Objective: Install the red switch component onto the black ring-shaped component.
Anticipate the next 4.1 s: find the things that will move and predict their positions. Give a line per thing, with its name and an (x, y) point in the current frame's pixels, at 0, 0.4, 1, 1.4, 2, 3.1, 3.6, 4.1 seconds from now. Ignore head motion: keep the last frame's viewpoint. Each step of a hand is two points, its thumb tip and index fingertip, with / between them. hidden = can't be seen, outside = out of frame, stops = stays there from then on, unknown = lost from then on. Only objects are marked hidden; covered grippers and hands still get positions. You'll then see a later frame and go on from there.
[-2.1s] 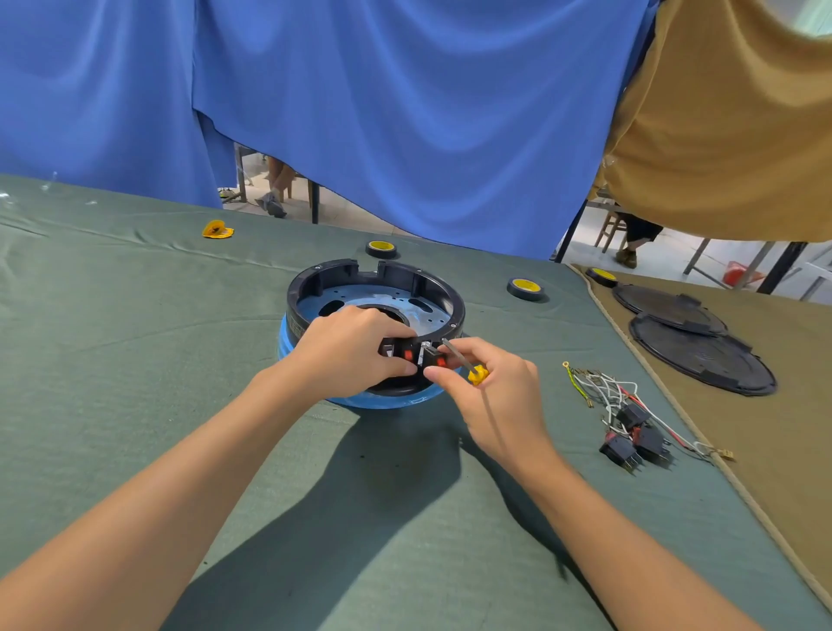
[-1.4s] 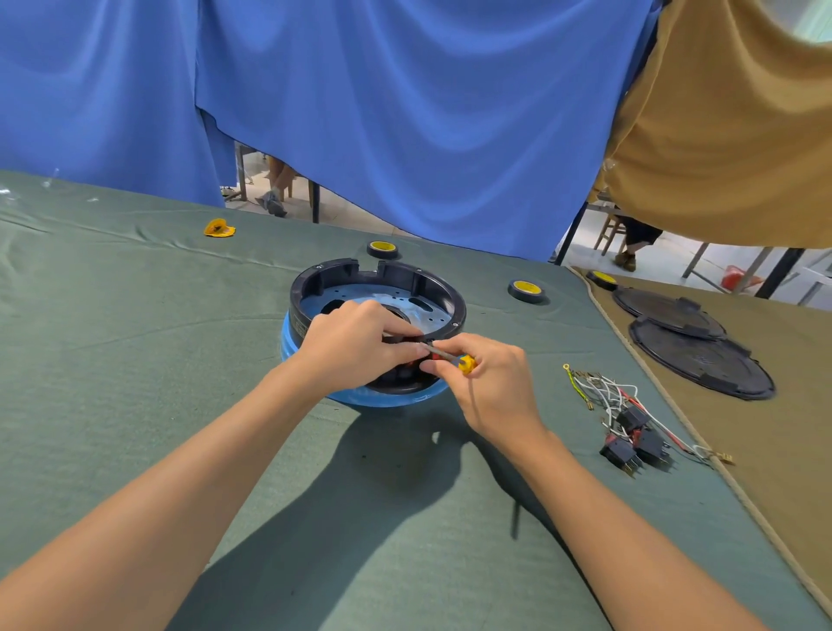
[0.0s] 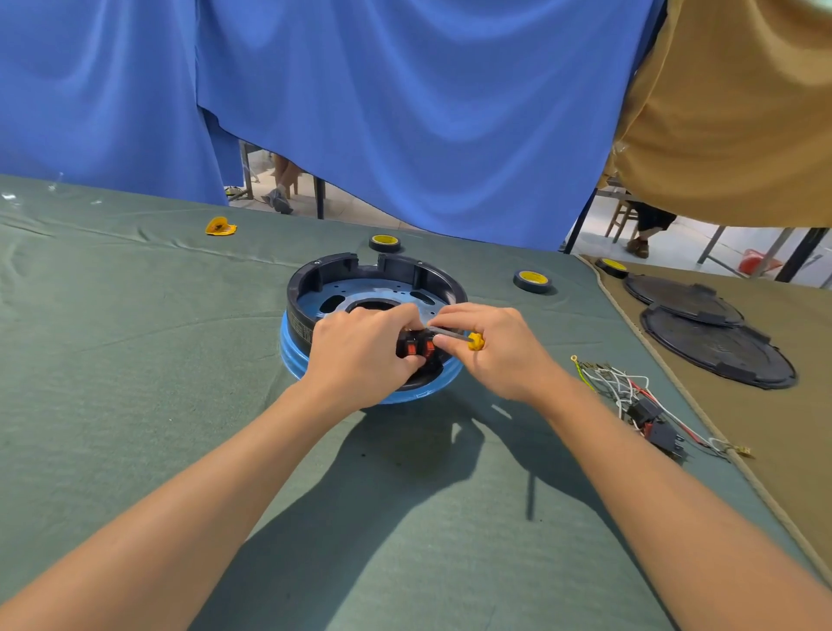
yellow-handled screwdriver: (472, 340) (468, 336) (464, 337) (530, 379) (547, 421) stops
red and black switch: (411, 349) (409, 352) (409, 351) (423, 351) (433, 360) hidden hidden hidden
red and black switch: hidden hidden hidden hidden hidden (437, 372) (420, 372) (418, 369)
left hand: (429, 345)/(417, 323) (416, 335)/(410, 326) (414, 326)/(405, 340) (423, 328)/(410, 349) (432, 336)/(419, 349) (397, 358)/(408, 325) stops
right hand: (437, 338)/(429, 324) (434, 335)/(425, 325) (432, 334)/(422, 322) (531, 391)/(537, 375) (609, 430)/(608, 418) (425, 387)/(438, 354) (409, 376)/(408, 368) (406, 371)/(414, 353)

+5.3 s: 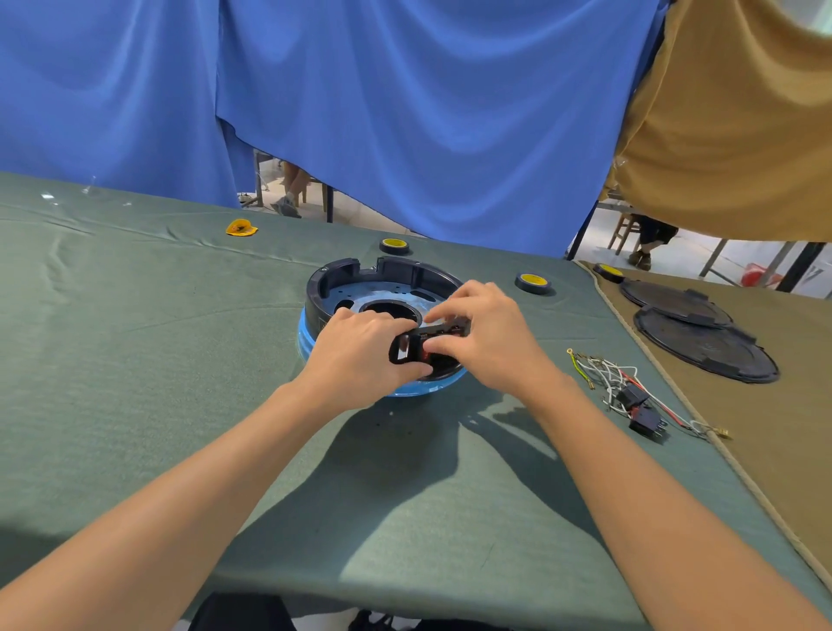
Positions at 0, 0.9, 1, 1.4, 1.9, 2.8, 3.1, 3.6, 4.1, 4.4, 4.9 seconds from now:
red and black switch: (422, 349) (424, 347) (424, 347) (425, 345) (442, 348) (442, 348) (442, 348) (442, 348) hidden hidden hidden
red and black switch: (647, 422) (647, 422) (647, 422) (647, 422) hidden hidden (555, 387) (473, 361) (443, 357) (438, 350) (435, 353)
left hand: (433, 354)/(420, 316) (424, 343)/(418, 319) (423, 343)/(418, 320) (425, 342)/(418, 319) (450, 337)/(417, 341) (448, 345)/(429, 336) (445, 349)/(429, 334) (423, 350)/(418, 329) (442, 373)/(436, 318) (435, 365)/(431, 331) (432, 369)/(433, 333)
right hand: (425, 336)/(422, 318) (421, 335)/(416, 331) (419, 334)/(415, 330) (422, 327)/(416, 319) (551, 344)/(545, 327) (562, 399)/(584, 384) (551, 375)/(548, 364) (463, 374)/(474, 347) (444, 350)/(444, 345) (463, 327)/(439, 347) (432, 365)/(433, 346)

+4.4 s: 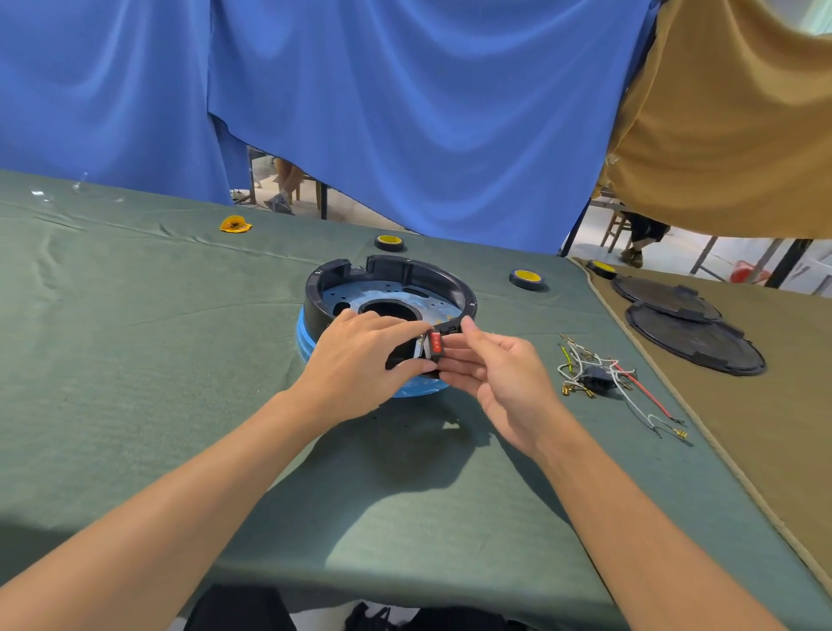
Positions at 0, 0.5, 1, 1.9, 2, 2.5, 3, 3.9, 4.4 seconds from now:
right hand: (459, 321)/(435, 341) (428, 358)/(429, 340) (433, 364)/(434, 338) (416, 365)/(421, 342) (422, 364)/(424, 340) (428, 362)/(427, 345) (429, 357)/(422, 336) (434, 344)/(421, 337) (426, 347)/(420, 334)

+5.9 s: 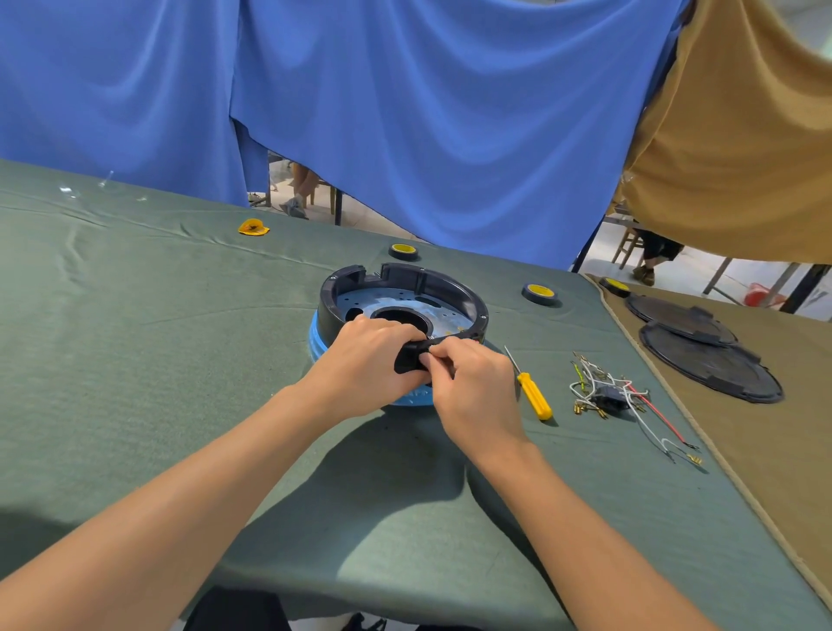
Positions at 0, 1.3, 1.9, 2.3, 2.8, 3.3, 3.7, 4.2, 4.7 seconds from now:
black ring-shaped housing with blue base: (400, 333) (400, 332) (401, 332) (401, 334) (400, 334) (410, 340) (411, 335) (391, 344) (383, 350)
red and black switch: hidden hidden hidden hidden hidden (427, 368) (362, 345) hidden hidden
red and black switch: hidden (428, 357) (427, 361) (416, 363) (401, 365) (387, 367) hidden hidden hidden
left hand: (433, 358)/(426, 338) (430, 356)/(426, 331) (434, 336)/(431, 342) (434, 338)/(428, 339) (447, 342)/(437, 338) (416, 348)/(421, 342) (356, 319)/(390, 329) (423, 337)/(400, 359) (367, 327)/(384, 336)
right hand: (432, 354)/(432, 362) (435, 344)/(425, 332) (455, 345)/(445, 331) (440, 341)/(437, 335) (458, 331)/(451, 345) (455, 324)/(450, 316) (425, 346)/(426, 357) (443, 333)/(450, 369) (443, 339)/(452, 363)

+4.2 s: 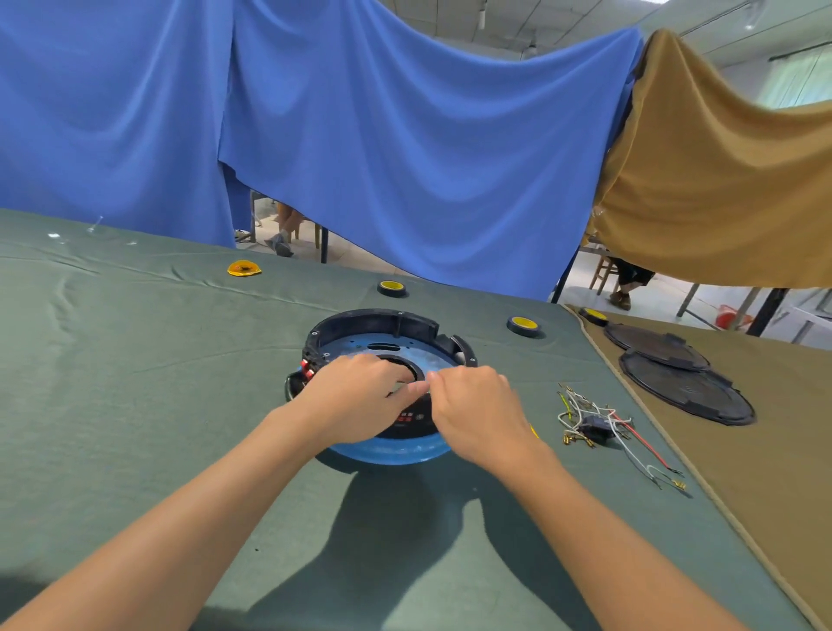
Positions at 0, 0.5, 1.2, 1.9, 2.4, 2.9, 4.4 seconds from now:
black power socket with pins: (595, 428) (595, 428) (595, 428) (580, 412) (569, 400) (530, 363) (472, 361)
left hand: (417, 376)/(395, 397) (362, 368)/(378, 375) (388, 367)/(406, 369) (490, 391)/(463, 365) (481, 396)/(456, 371) (474, 372)/(477, 343) (459, 342)/(465, 341)
right hand: (436, 371)/(444, 406) (436, 377)/(445, 399) (460, 375)/(457, 400) (570, 416)/(578, 417) (550, 395)/(543, 379) (537, 344)/(515, 346) (477, 367)/(463, 345)

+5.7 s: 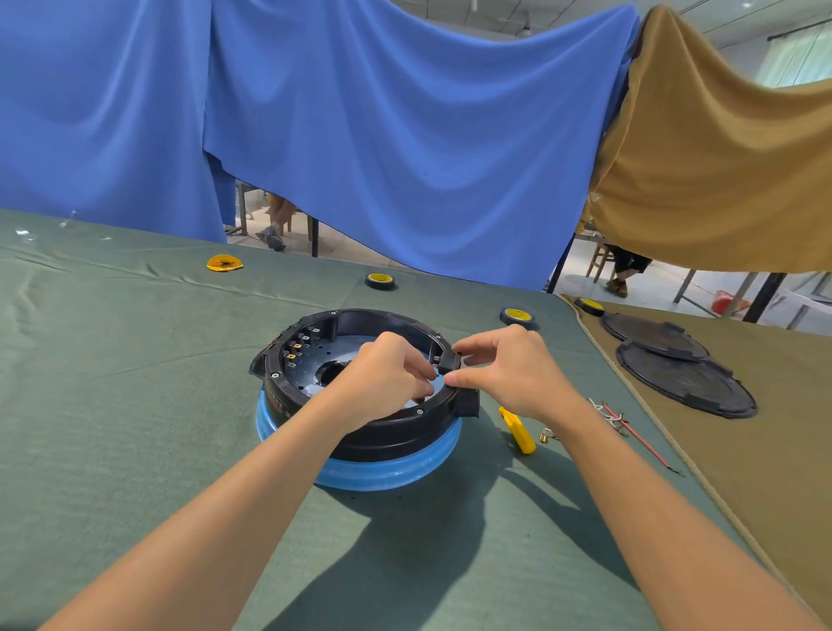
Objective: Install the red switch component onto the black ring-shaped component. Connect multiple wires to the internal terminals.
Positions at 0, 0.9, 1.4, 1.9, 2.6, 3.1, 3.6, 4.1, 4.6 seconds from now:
white wire with brass terminals: hidden hidden hidden hidden hidden (607, 418) (553, 419) (536, 336) (514, 318)
left hand: (430, 383)/(436, 374) (429, 373)/(439, 361) (437, 367)/(445, 376) (433, 377)/(440, 366) (432, 376)/(436, 350) (453, 364)/(445, 368) (496, 382)/(471, 368) (514, 351)/(506, 355) (477, 338)/(481, 342)
right hand: (441, 375)/(449, 349) (448, 364)/(455, 361) (448, 368)/(449, 358) (457, 363)/(459, 352) (449, 370)/(455, 361) (508, 372)/(501, 371) (557, 392)/(562, 402) (529, 363)/(530, 379) (540, 362)/(553, 338)

